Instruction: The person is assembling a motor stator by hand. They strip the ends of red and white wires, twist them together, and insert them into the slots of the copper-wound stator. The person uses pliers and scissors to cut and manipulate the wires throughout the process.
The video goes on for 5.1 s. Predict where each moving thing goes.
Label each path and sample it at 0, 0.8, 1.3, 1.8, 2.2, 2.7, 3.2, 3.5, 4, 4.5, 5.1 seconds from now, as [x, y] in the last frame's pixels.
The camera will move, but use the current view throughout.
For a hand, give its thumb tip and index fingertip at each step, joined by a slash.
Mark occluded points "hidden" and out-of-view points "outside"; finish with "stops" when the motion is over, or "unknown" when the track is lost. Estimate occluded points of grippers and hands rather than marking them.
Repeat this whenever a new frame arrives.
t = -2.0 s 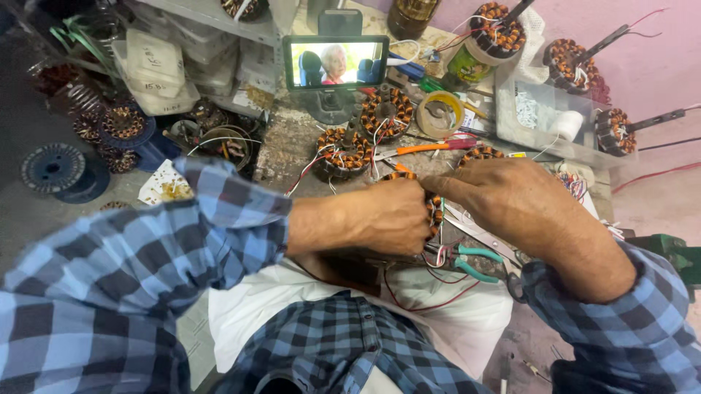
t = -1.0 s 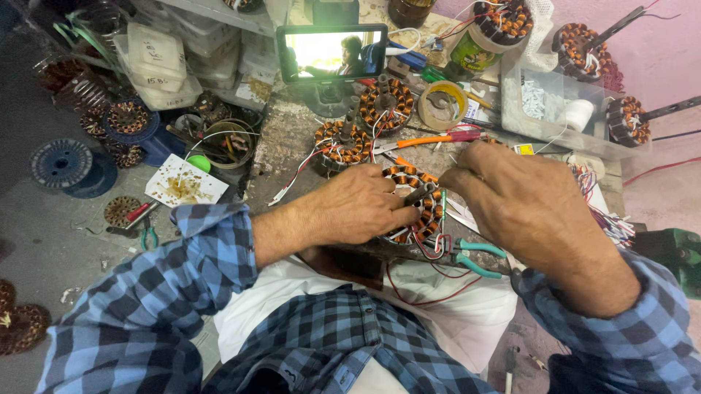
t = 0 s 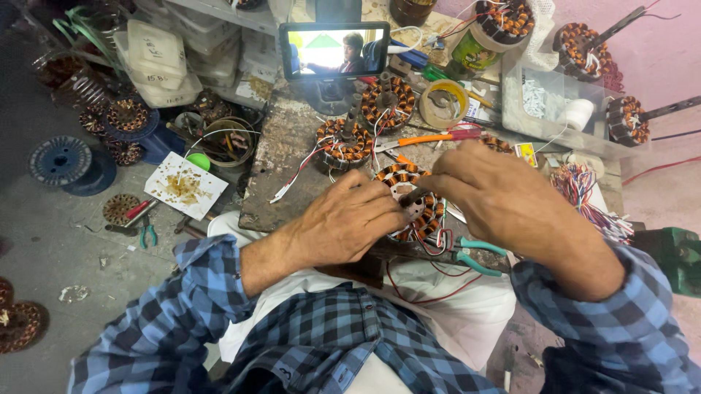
red and white lead wires: [435, 241] [435, 241] [443, 246] [434, 278] [430, 286] [427, 299] [426, 289] [419, 269] [408, 227] stops
left hand: [389, 229]/[402, 221] [385, 261]/[390, 245] [424, 266]/[426, 250] [416, 298]/[434, 288] [405, 316]/[415, 303] [416, 299]/[414, 286] [416, 288]/[419, 279] [410, 269]/[412, 260] [397, 228]/[399, 215] [397, 220]/[396, 211] [401, 223]/[404, 213]
right hand: [454, 194]/[427, 172] [458, 234]/[450, 225] [439, 256]/[446, 237] [433, 287]/[440, 276] [432, 258]/[429, 241] [406, 237]/[395, 221] [404, 228]/[403, 217] [421, 224]/[419, 216] [417, 229]/[416, 217] [412, 224]/[413, 212] [414, 219]/[422, 200]

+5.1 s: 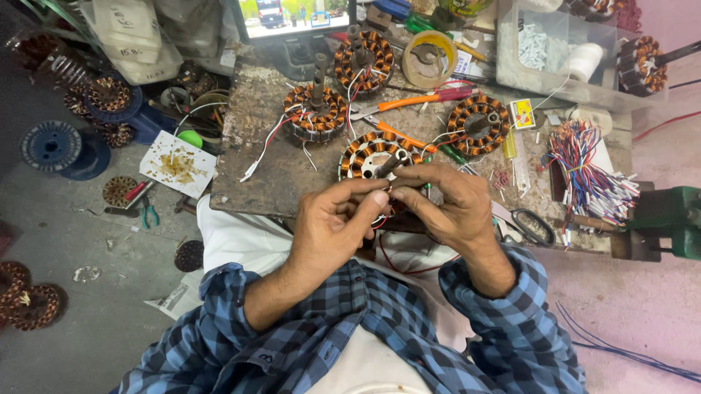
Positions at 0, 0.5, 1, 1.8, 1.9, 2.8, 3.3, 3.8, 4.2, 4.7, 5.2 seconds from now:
red and white lead wires: [386, 201] [388, 199] [404, 202] [408, 207] [409, 208] [405, 206] [401, 206] [397, 208] [397, 208] [406, 206] [417, 207]
left hand: [382, 198]/[386, 186] [387, 197]/[387, 193] [400, 206]/[397, 197] [406, 209]/[405, 201] [407, 211]/[405, 202] [404, 204]/[405, 196] [407, 211]/[406, 198] [406, 211]/[407, 199] [408, 212]/[408, 200] [408, 210]/[407, 200] [412, 214]/[410, 204]
right hand: [397, 193]/[405, 172] [397, 201]/[409, 184] [417, 210]/[420, 200] [416, 214]/[421, 209] [421, 217]/[429, 210] [421, 210]/[423, 199] [424, 207]/[431, 201] [430, 211]/[437, 187] [424, 210]/[426, 199] [423, 217]/[427, 199] [424, 210]/[429, 200]

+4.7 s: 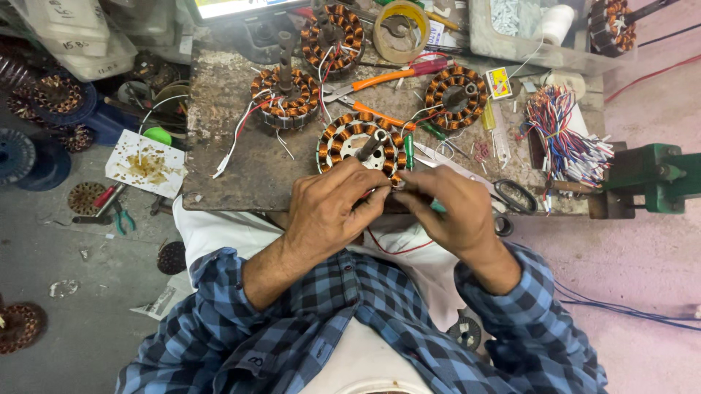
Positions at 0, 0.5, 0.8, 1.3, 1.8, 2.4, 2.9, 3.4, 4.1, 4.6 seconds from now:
red and white lead wires: [383, 188] [396, 187] [394, 191] [395, 194] [395, 194] [394, 193] [396, 192] [373, 188] [379, 167] [375, 171]
left hand: [386, 193]/[383, 183] [390, 196]/[387, 187] [389, 198]/[387, 186] [388, 199]/[385, 189] [388, 200]/[385, 189] [388, 199]/[385, 187] [391, 198]/[386, 186] [384, 187]/[381, 174] [381, 178]/[371, 184] [377, 181]/[376, 196]
right hand: [402, 198]/[405, 179] [403, 191]/[407, 180] [409, 192]/[411, 183] [406, 201]/[411, 186] [406, 196]/[411, 186] [407, 198]/[410, 190] [411, 183]/[406, 189] [395, 181]/[392, 164] [384, 177]/[388, 165] [385, 173]/[387, 163]

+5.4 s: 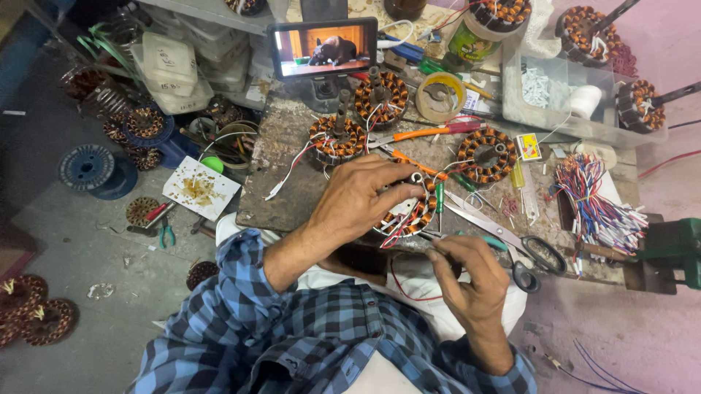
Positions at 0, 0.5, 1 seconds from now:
red and white lead wires: [396, 232] [442, 215] [448, 203]
left hand: [417, 195]/[411, 173] [425, 195]/[414, 176] [430, 181]/[429, 169]
right hand: [433, 252]/[441, 242] [438, 230]/[468, 196] [459, 210]/[467, 201]

